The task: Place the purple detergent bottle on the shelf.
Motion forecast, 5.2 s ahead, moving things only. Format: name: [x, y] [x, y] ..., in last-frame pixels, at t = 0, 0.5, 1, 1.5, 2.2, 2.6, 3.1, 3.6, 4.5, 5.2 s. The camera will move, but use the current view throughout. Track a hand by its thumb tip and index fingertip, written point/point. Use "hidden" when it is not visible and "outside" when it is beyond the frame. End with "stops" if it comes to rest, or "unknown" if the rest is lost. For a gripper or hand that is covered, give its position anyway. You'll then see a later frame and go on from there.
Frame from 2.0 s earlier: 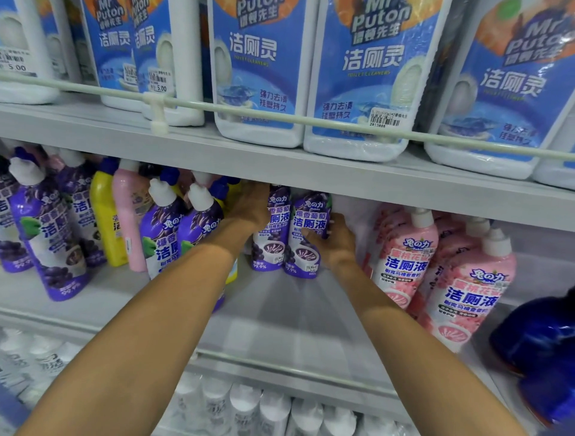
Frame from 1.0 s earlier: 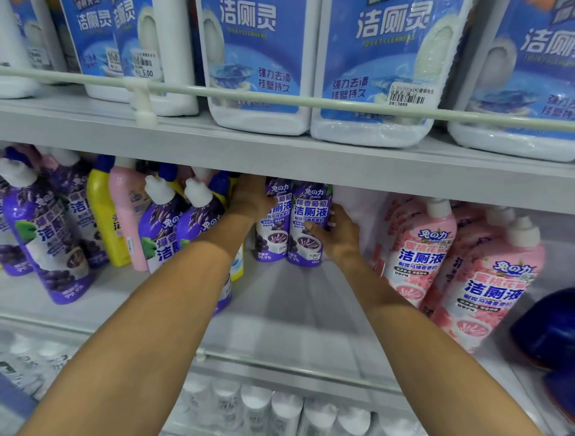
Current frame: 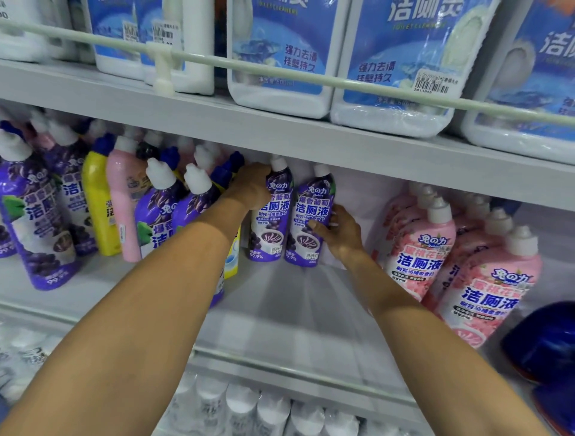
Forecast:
purple detergent bottle: [270, 214] [268, 216] [269, 217] [282, 222] [276, 225] [266, 204] [266, 204] [266, 204] [266, 204] hidden
purple detergent bottle: [310, 218] [303, 220] [309, 224] [320, 231] [316, 232] [307, 221] [307, 221] [307, 221] [307, 221] hidden
purple detergent bottle: [159, 211] [159, 211] [159, 211] [159, 211] [159, 211] [159, 211] [159, 211] [175, 251] [270, 248] [271, 234]
purple detergent bottle: [196, 211] [196, 211] [196, 211] [196, 211] [196, 211] [196, 211] [196, 211] [165, 259] [319, 256] [318, 243]
left hand: [266, 191]/[268, 178] [259, 189]/[263, 178] [284, 197]/[269, 172] [294, 202]/[285, 182] [288, 197]/[274, 182] [284, 224]/[268, 195] [152, 237]/[127, 205] [185, 257]/[181, 226] [267, 270]/[262, 244] [275, 242]/[261, 235]
right hand: [309, 222]/[324, 210] [300, 224]/[316, 213] [307, 228]/[323, 213] [324, 235]/[333, 221] [319, 236]/[331, 220] [320, 230]/[340, 214] [178, 238]/[219, 194] [195, 247]/[249, 209] [302, 278]/[331, 264] [307, 262]/[332, 240]

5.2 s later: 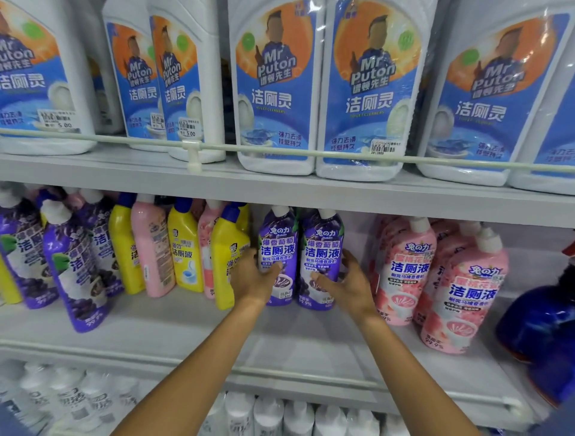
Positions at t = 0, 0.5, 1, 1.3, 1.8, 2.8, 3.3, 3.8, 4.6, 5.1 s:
purple detergent bottle: [278, 258] [279, 256] [276, 255] [276, 253] [273, 254] [270, 242] stops
purple detergent bottle: [320, 262] [317, 259] [314, 257] [313, 256] [311, 257] [316, 236] stops
pink detergent bottle: [153, 246] [153, 246] [153, 246] [153, 246] [153, 246] [146, 244] [98, 279] [76, 283] [121, 286] [234, 281]
yellow bottle with blue cap: [229, 257] [229, 257] [229, 257] [229, 257] [229, 257] [210, 263] [170, 264] [154, 263] stops
pink detergent bottle: [208, 247] [208, 247] [208, 247] [208, 247] [208, 247] [208, 247] [208, 247] [206, 226] [206, 269] [285, 289]
left hand: [282, 265]/[269, 260] [289, 263]/[271, 254] [285, 262]/[264, 251] [282, 265]/[261, 251] [276, 266]/[261, 255] [151, 235]/[135, 230] [105, 271]/[86, 252] [85, 276]/[62, 258] [128, 285]/[111, 271] [241, 276]/[226, 262]
right hand: [312, 279]/[332, 257] [308, 277]/[321, 257] [303, 273]/[320, 248] [302, 271]/[319, 248] [306, 270]/[323, 252] [200, 253]/[228, 233] [140, 257]/[180, 229] [178, 226]/[203, 217] [186, 256]/[217, 233] [272, 277]/[285, 252]

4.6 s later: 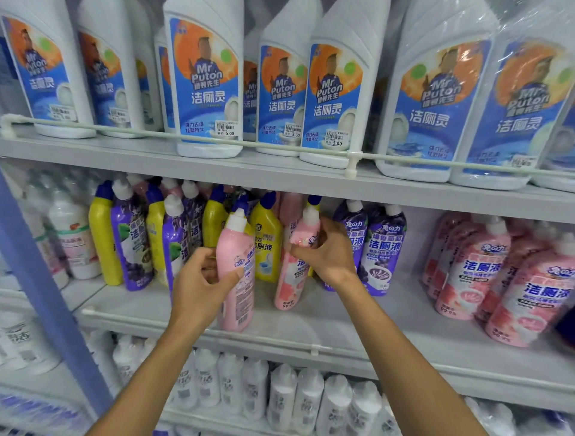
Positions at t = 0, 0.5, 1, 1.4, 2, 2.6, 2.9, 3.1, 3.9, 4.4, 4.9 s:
pink detergent bottle: [235, 272] [329, 272] [379, 278] [382, 280] [383, 279] [371, 279] [367, 277] [392, 284] [477, 280] [485, 281] [478, 281]
pink detergent bottle: [297, 261] [377, 280] [403, 288] [415, 288] [416, 288] [414, 287] [410, 285] [439, 295] [556, 310] [552, 310] [542, 307]
left hand: [242, 271]/[227, 259] [337, 268]/[320, 255] [381, 264]/[371, 248] [390, 264]/[376, 233] [394, 272]/[378, 238] [385, 275]/[362, 249] [375, 314]/[356, 281] [402, 321]/[380, 291] [487, 314]/[453, 298] [495, 313]/[458, 296] [484, 312]/[452, 296]
right hand: [287, 248]/[307, 229] [370, 269]/[383, 248] [402, 280]/[415, 242] [408, 277]/[428, 242] [412, 279]/[425, 241] [400, 273]/[429, 250] [391, 301]/[425, 277] [421, 308]/[456, 286] [531, 321]/outside [531, 327]/outside [521, 325]/outside

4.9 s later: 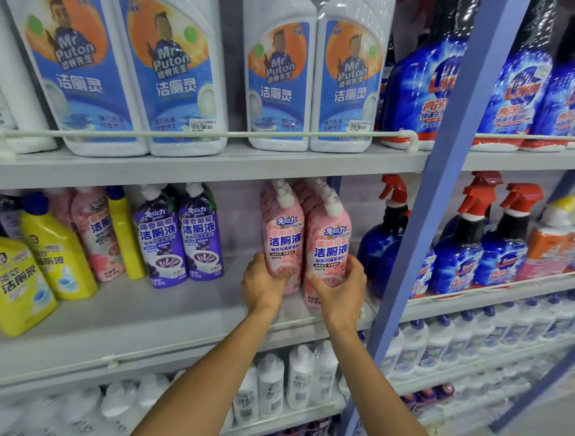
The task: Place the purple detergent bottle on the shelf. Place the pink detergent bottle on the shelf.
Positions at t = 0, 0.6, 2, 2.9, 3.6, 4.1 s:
purple detergent bottle: outside outside outside [26, 281] [91, 259] [48, 258]
left hand: [293, 269]/[269, 262] [113, 281]/[81, 269] outside outside [46, 210]/[19, 207] outside
right hand: [309, 273]/[346, 255] [145, 270]/[179, 238] outside [48, 225]/[67, 210] [91, 200]/[116, 193] outside

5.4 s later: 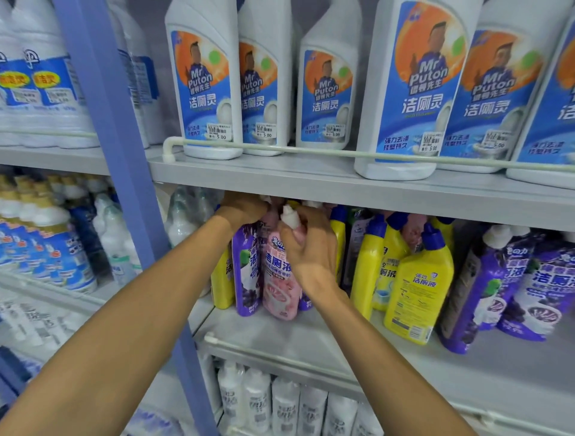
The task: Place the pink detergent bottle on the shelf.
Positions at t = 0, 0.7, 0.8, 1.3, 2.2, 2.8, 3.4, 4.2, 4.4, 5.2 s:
pink detergent bottle: [283, 265] [319, 280] [319, 281] [326, 281] [361, 295] [388, 303] [430, 315] outside outside outside
pink detergent bottle: [268, 225] [274, 247] [280, 251] [291, 256] [308, 283] [331, 294] [377, 309] outside outside outside
left hand: [268, 201]/[266, 200] [282, 219]/[276, 219] [284, 219]/[275, 222] [300, 220]/[299, 221] [324, 251]/[327, 234] [330, 298]/[324, 265] [382, 337]/[367, 303] outside outside outside
right hand: [287, 220]/[295, 216] [318, 234]/[328, 223] [319, 233]/[329, 222] [328, 233]/[337, 219] [364, 270]/[376, 241] [384, 318]/[412, 295] [430, 343]/[447, 316] outside outside outside

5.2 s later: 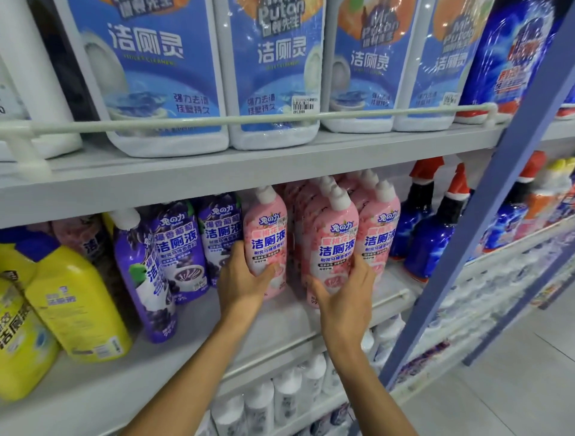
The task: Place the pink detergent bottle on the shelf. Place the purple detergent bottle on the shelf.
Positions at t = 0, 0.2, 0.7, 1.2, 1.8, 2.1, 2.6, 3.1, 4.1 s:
pink detergent bottle: [331, 250] [332, 249] [335, 249] [335, 248] [337, 248] [342, 247] [344, 249] hidden hidden
pink detergent bottle: [266, 243] [262, 242] [268, 226] [265, 216] [266, 215] [269, 216] stops
left hand: [278, 265]/[252, 256] [274, 264]/[248, 256] [282, 245]/[259, 239] [273, 234]/[255, 227] [273, 232]/[256, 218] [284, 246]/[263, 231] [241, 319]/[193, 287] outside outside
right hand: [310, 277]/[357, 252] [311, 277]/[357, 252] [315, 279]/[355, 255] [317, 280]/[354, 253] [319, 280]/[354, 254] [331, 280]/[359, 255] [256, 328]/[279, 282] outside outside

